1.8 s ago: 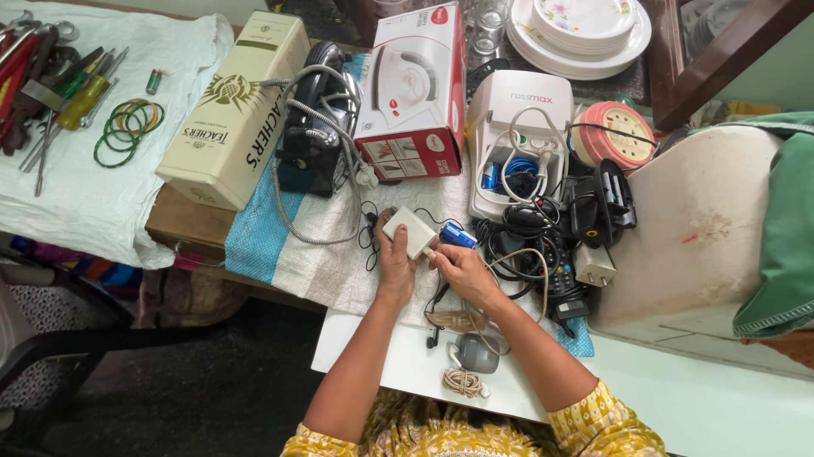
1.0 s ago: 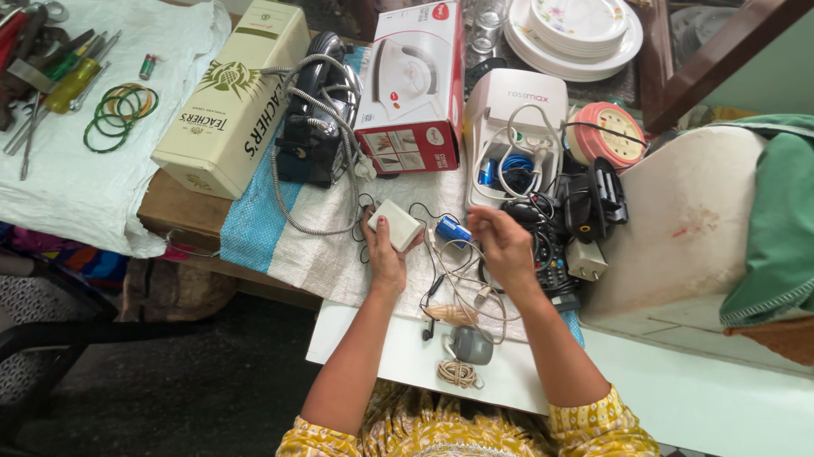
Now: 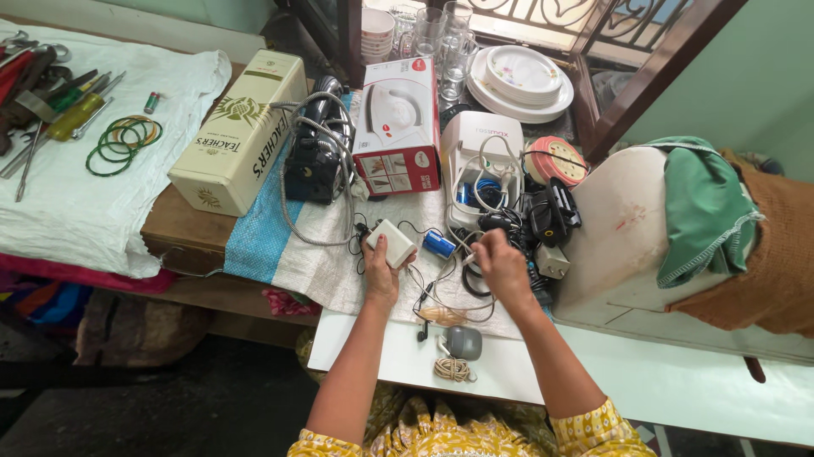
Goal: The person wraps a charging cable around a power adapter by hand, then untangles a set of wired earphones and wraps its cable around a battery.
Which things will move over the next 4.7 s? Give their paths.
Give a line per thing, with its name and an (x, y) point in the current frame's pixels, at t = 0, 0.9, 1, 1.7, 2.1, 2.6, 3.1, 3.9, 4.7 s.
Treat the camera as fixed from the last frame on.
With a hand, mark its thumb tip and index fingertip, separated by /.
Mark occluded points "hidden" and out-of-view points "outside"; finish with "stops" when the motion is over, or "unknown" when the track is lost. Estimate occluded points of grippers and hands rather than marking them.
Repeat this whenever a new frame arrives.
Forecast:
white power adapter: (392, 242) (394, 240) (395, 241) (395, 238) (396, 237) (385, 235) (440, 247) (454, 255) (385, 185)
white charging cable: (463, 269) (469, 257) (472, 255) (477, 252) (482, 253) (467, 253) (476, 273) (492, 282) (444, 263)
left hand: (380, 237)/(380, 229) (382, 230)/(388, 228) (384, 228)/(388, 229) (386, 229)/(390, 229) (390, 232)/(389, 228) (385, 235)/(374, 227) (444, 255)/(432, 226) (453, 268)/(454, 241) (392, 200)/(359, 185)
right hand: (474, 243)/(484, 242) (443, 256)/(439, 258) (429, 264)/(429, 269) (424, 265)/(418, 266) (426, 261)/(416, 262) (438, 276)/(425, 266) (484, 240)/(484, 227) (482, 258)/(483, 247) (456, 262)/(441, 275)

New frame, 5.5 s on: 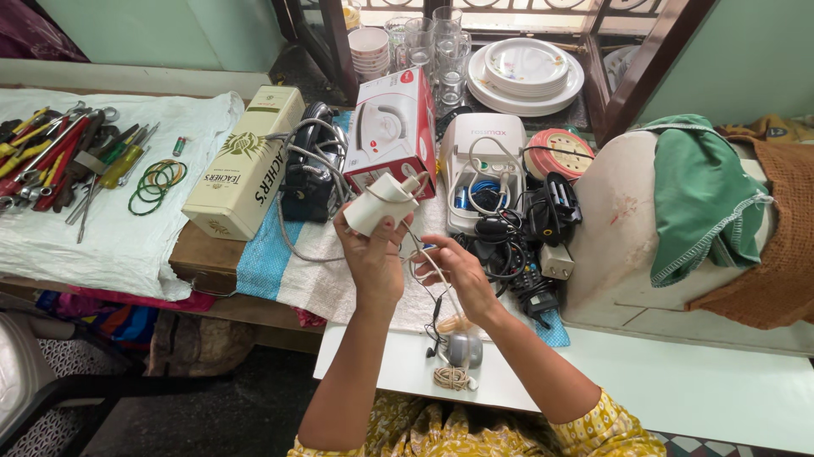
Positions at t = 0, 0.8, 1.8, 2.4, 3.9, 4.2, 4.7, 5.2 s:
white power adapter: (380, 206) (220, 183) (351, 209) (359, 204) (409, 257) (416, 272) (395, 224) (419, 242)
white charging cable: (434, 270) (393, 226) (468, 216) (446, 222) (477, 309) (432, 273) (401, 229) (434, 241)
left hand: (387, 220)/(358, 206) (223, 194)/(209, 182) (356, 221)/(338, 205) (355, 210)/(343, 191) (407, 269)/(402, 240) (409, 284)/(409, 253) (394, 235)/(383, 220) (416, 248)/(410, 221)
right hand: (441, 250)/(421, 236) (507, 232)/(501, 226) (546, 200)/(531, 208) (518, 229)/(510, 221) (443, 232)/(447, 223) (439, 239)/(441, 232) (419, 266)/(415, 263) (453, 227)/(450, 221)

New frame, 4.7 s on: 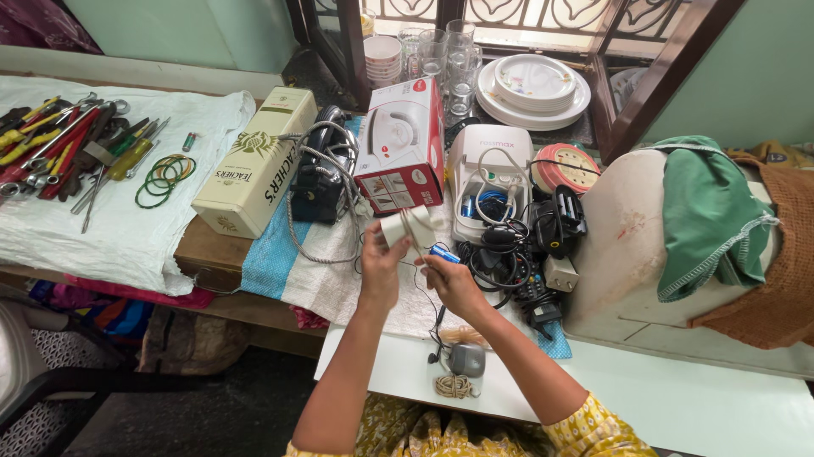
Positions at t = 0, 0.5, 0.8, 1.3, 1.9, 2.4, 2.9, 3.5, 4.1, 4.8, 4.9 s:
white power adapter: (407, 228) (429, 248) (446, 271) (410, 230) (444, 277) (455, 289) (423, 266) (433, 266) stops
white charging cable: (412, 235) (446, 248) (453, 268) (415, 233) (452, 276) (453, 287) (426, 265) (433, 266) (437, 271) stops
left hand: (406, 240)/(395, 224) (426, 254)/(421, 226) (435, 277)/(441, 256) (407, 236)/(397, 226) (433, 281)/(429, 256) (437, 292)/(444, 272) (419, 269)/(405, 259) (429, 277)/(419, 253) (436, 282)/(431, 257) (431, 279)/(420, 259) (431, 278)/(425, 261)
right hand: (428, 272)/(424, 269) (466, 234)/(463, 228) (467, 233)/(466, 227) (434, 281)/(430, 273) (478, 244)/(478, 233) (460, 270)/(456, 259) (442, 292)/(443, 284) (451, 271)/(451, 265) (454, 278)/(447, 271) stops

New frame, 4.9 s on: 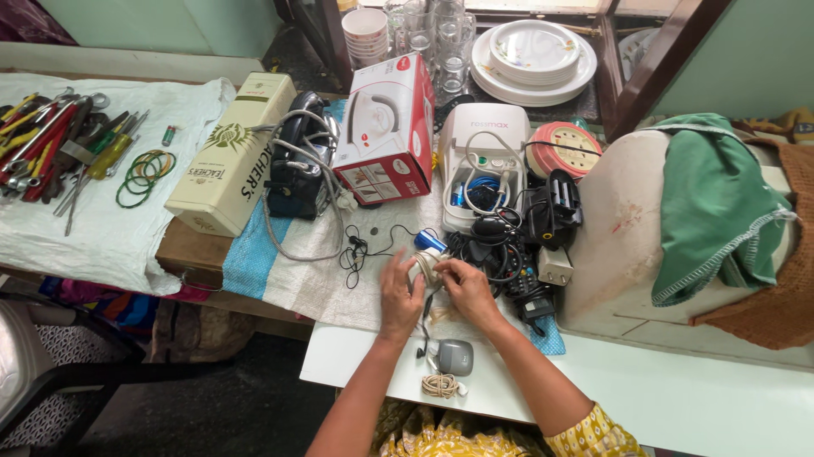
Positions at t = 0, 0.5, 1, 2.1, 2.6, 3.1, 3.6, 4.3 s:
right hand: (442, 272)/(436, 266) (439, 265)/(437, 260) (435, 274)/(433, 263) (437, 268)/(435, 256) (437, 271)/(429, 260) (433, 264)/(435, 257) (446, 276)/(421, 255) (430, 272)/(430, 257)

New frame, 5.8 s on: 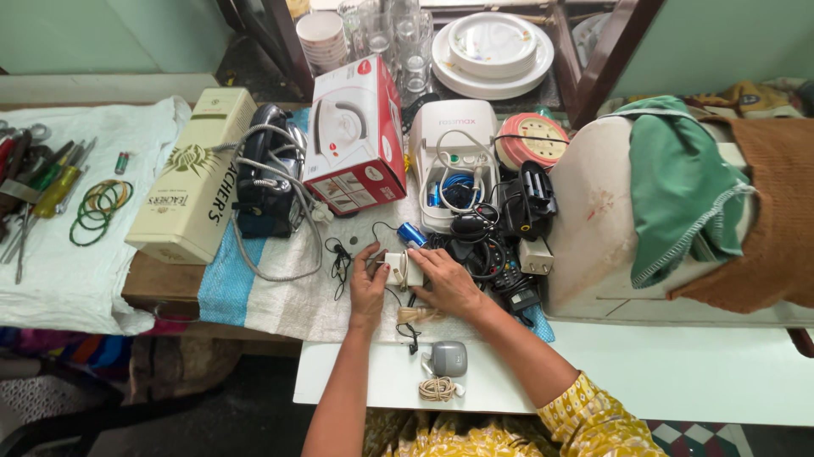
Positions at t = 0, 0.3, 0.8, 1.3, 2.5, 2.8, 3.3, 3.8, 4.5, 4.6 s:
white power adapter: (403, 269) (417, 254) (542, 165) (500, 163) (484, 176) stops
white charging cable: (403, 269) (418, 252) (545, 159) (502, 158) (483, 172) stops
tangled black earphone bundle: hidden hidden hidden hidden (511, 163) (503, 220) (420, 239) (401, 248) stops
left hand: (387, 267)/(377, 246) (379, 271)/(374, 258) (373, 269)/(371, 256) (374, 268)/(374, 256) (384, 280)/(387, 269) (395, 290)/(400, 279) (409, 298)/(408, 266) (398, 246)/(396, 236) (396, 244)/(390, 240) (391, 245)/(385, 239)
right hand: (415, 289)/(412, 247) (422, 278)/(430, 241) (524, 167)/(563, 160) (484, 177)/(512, 162) (527, 161)/(524, 155) (517, 211)/(508, 208) (438, 248)/(425, 233) (425, 247)/(424, 238) stops

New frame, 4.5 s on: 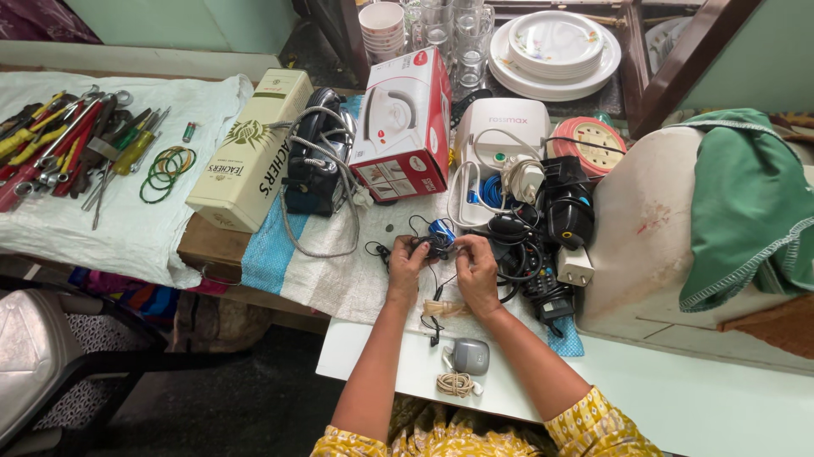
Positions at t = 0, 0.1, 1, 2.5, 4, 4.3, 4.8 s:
left hand: (425, 244)/(420, 239) (420, 244)/(415, 237) (438, 253)/(439, 233) (435, 253)/(435, 230) (423, 251)/(421, 241) (420, 246)/(418, 239) (415, 247)/(414, 236)
right hand: (460, 252)/(456, 241) (455, 255)/(454, 244) (448, 254)/(449, 247) (453, 254)/(451, 248) (442, 264)/(444, 253) (455, 249)/(452, 244) (448, 254)/(446, 244)

